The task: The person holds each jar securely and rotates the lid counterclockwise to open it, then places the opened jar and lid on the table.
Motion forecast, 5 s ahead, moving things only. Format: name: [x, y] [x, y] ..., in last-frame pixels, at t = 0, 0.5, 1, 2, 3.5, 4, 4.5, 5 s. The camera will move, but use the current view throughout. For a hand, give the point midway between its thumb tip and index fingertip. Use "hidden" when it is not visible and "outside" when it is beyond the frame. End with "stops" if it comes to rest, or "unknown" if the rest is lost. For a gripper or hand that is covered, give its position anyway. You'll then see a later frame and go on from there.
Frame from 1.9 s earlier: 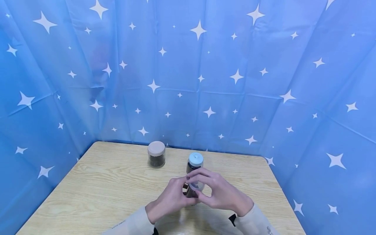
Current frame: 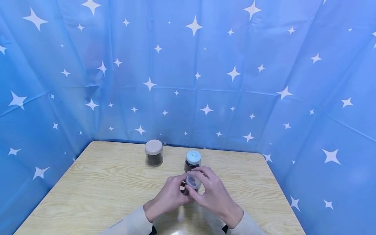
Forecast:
right hand: [193, 181] [193, 182] [195, 187] [198, 187] [192, 182] [193, 185] [195, 185] [196, 183]

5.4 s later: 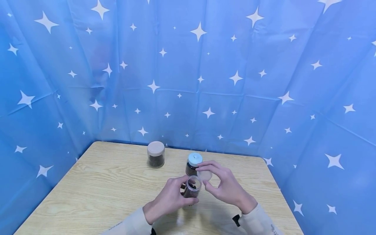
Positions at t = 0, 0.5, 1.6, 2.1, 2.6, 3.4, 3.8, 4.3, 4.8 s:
narrow clear jar with dark contents: [192, 187] [191, 186] [194, 181] [199, 178] [204, 175] [215, 169] stops
translucent round lid: [204, 174] [213, 172] [217, 178] [225, 176] [226, 177] stops
left hand: [202, 193] [201, 192] [204, 188] [208, 185] [213, 179] [223, 172] [223, 171] [223, 169] [222, 168]
right hand: [205, 177] [213, 172] [217, 177] [226, 176] [227, 178] [230, 177] stops

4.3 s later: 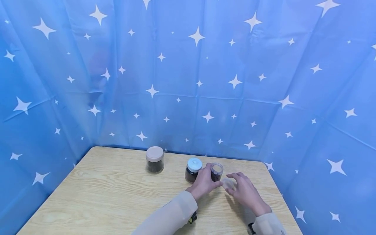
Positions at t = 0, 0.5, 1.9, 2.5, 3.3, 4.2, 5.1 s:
wide jar of dark contents (blue-lidded): [193, 173] [193, 173] [194, 173] [194, 172] [191, 174] [191, 184] [191, 186]
light blue lid: [194, 164] [194, 164] [195, 165] [194, 165] [191, 167] [195, 182] [195, 182]
left hand: [223, 173] [222, 173] [194, 169] [199, 169] [197, 173] [199, 185] [203, 186]
right hand: [231, 184] [231, 182] [222, 175] [213, 174] [202, 172] [193, 180] [194, 180]

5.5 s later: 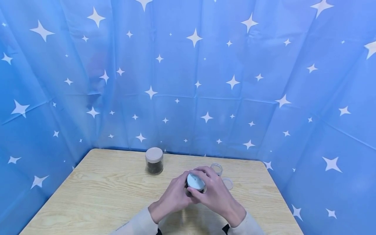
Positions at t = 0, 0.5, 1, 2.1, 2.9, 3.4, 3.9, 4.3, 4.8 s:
wide jar of dark contents (blue-lidded): [192, 187] [193, 188] [192, 193] [191, 197] [191, 193] [191, 190] stops
light blue lid: [196, 182] [197, 184] [195, 187] [194, 191] [194, 186] [194, 183] stops
left hand: [203, 186] [204, 189] [203, 195] [202, 199] [201, 193] [201, 189] stops
right hand: [193, 182] [194, 184] [192, 188] [191, 195] [192, 188] [193, 184] stops

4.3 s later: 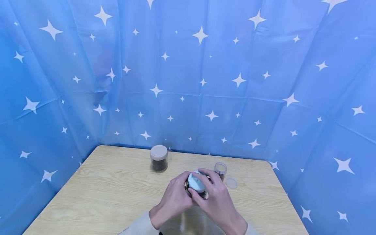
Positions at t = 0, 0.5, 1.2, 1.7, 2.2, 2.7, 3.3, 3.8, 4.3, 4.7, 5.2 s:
right hand: [196, 184] [195, 183] [197, 189] [199, 192] [195, 187] stops

